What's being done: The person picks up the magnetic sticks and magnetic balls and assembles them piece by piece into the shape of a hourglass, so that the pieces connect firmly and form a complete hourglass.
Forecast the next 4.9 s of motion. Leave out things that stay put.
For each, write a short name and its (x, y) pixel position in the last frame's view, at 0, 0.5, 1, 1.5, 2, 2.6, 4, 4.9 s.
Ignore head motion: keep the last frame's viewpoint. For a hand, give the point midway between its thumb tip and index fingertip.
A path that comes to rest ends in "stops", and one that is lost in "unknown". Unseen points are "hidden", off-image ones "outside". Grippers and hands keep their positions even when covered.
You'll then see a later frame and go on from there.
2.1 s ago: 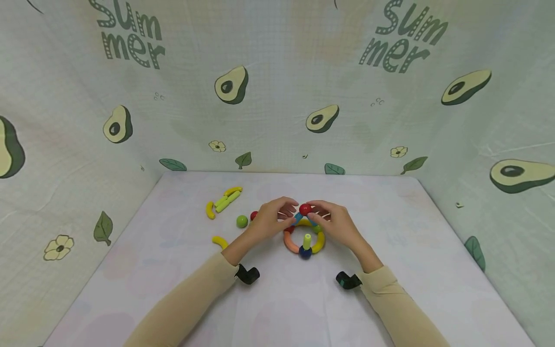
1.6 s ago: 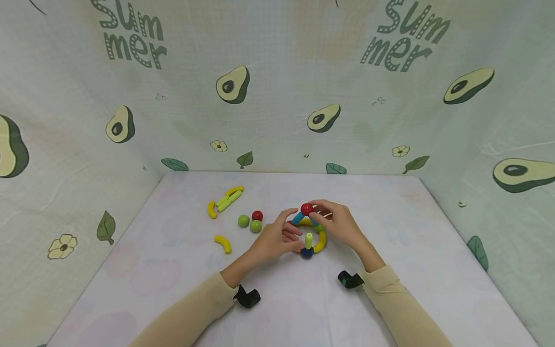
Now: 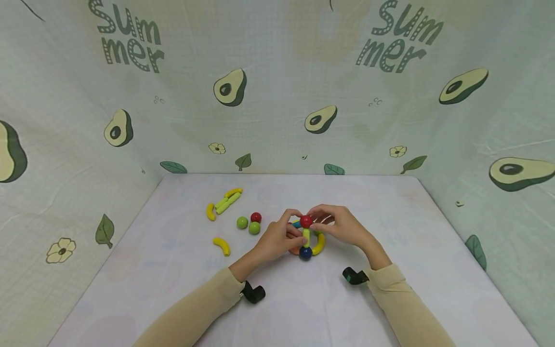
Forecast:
lime green straight magnetic stick: (223, 207) (223, 207) (223, 207) (223, 207) hidden hidden (237, 201) (238, 202)
yellow curved magnetic stick: (210, 212) (210, 212) (210, 212) (210, 212) hidden hidden hidden (227, 225)
left hand: (307, 231) (307, 228) (305, 225) (266, 209) (230, 202) (229, 207) (239, 203) (240, 205)

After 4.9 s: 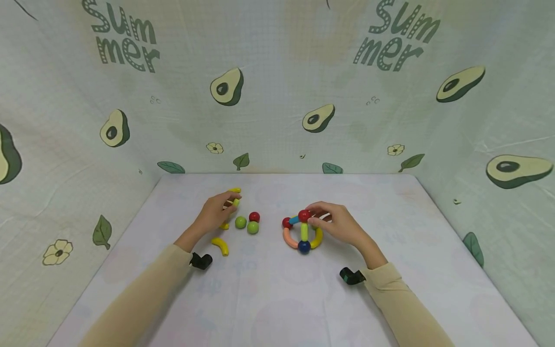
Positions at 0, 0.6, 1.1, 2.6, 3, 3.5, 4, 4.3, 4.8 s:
lime green straight magnetic stick: (236, 202) (268, 196) (297, 201) (306, 205) stops
left hand: (238, 204) (271, 198) (301, 202) (309, 202) (304, 202) (263, 194) (253, 213) stops
right hand: (309, 218) (309, 218) (309, 218) (309, 216) (307, 213) (307, 213) (308, 213) (308, 214) (309, 207)

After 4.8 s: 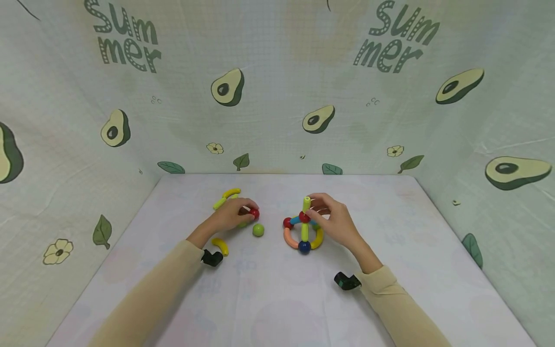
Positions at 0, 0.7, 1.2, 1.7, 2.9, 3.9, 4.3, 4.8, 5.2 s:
red magnetic ball: (254, 213) (275, 198) (293, 196) (302, 191) (311, 193) (322, 195) stops
left hand: (256, 216) (277, 201) (295, 197) (302, 193) (309, 194) (248, 189) (237, 195) (236, 199) (237, 202)
right hand: (309, 207) (310, 205) (311, 205) (311, 204) (315, 196) (324, 196) stops

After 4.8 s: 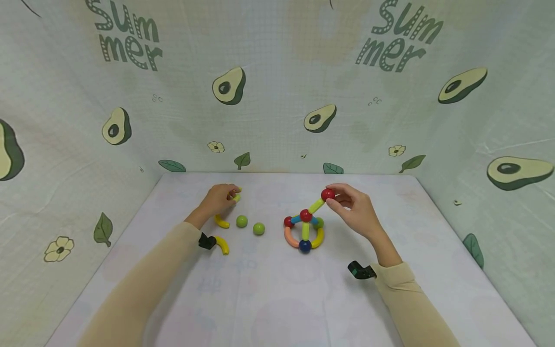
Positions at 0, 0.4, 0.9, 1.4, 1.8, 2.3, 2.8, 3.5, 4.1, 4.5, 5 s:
lime green straight magnetic stick: (236, 198) (238, 201) (240, 202) (264, 193) (290, 198) (308, 203) stops
left hand: (237, 198) (238, 201) (239, 203) (266, 194) (293, 200) (312, 202) (311, 203) (311, 203) (312, 203) (312, 204) (303, 200)

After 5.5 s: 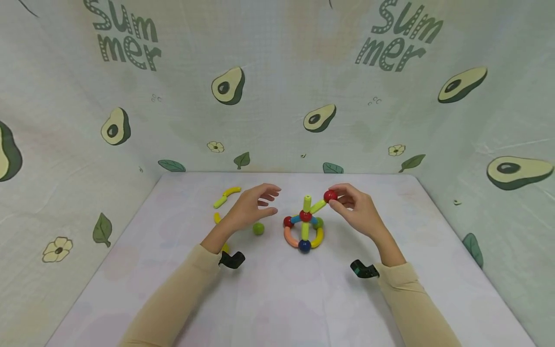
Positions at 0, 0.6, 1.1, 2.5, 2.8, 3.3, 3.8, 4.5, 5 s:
green magnetic ball: (258, 228) (258, 228) (259, 228) (284, 195) (294, 190) (306, 188) stops
left hand: (280, 202) (264, 220) (264, 230) (286, 198) (297, 193) (310, 190) (313, 194) (312, 194) (286, 186)

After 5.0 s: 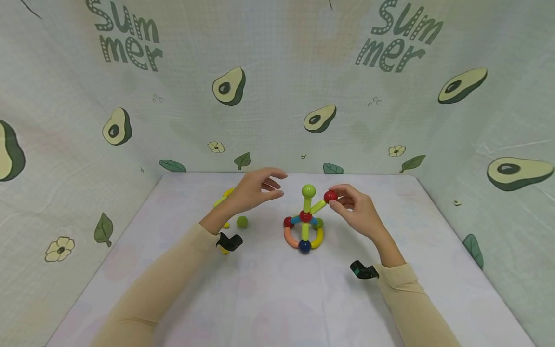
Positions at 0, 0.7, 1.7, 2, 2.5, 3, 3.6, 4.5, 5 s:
yellow curved magnetic stick: (225, 226) (225, 226) (228, 219) (230, 219) (229, 219) (225, 217) (223, 218) (260, 184) (291, 169)
left hand: (286, 186) (238, 195) (225, 216) (231, 214) (230, 217) (228, 218) (224, 218) (263, 182) (294, 166)

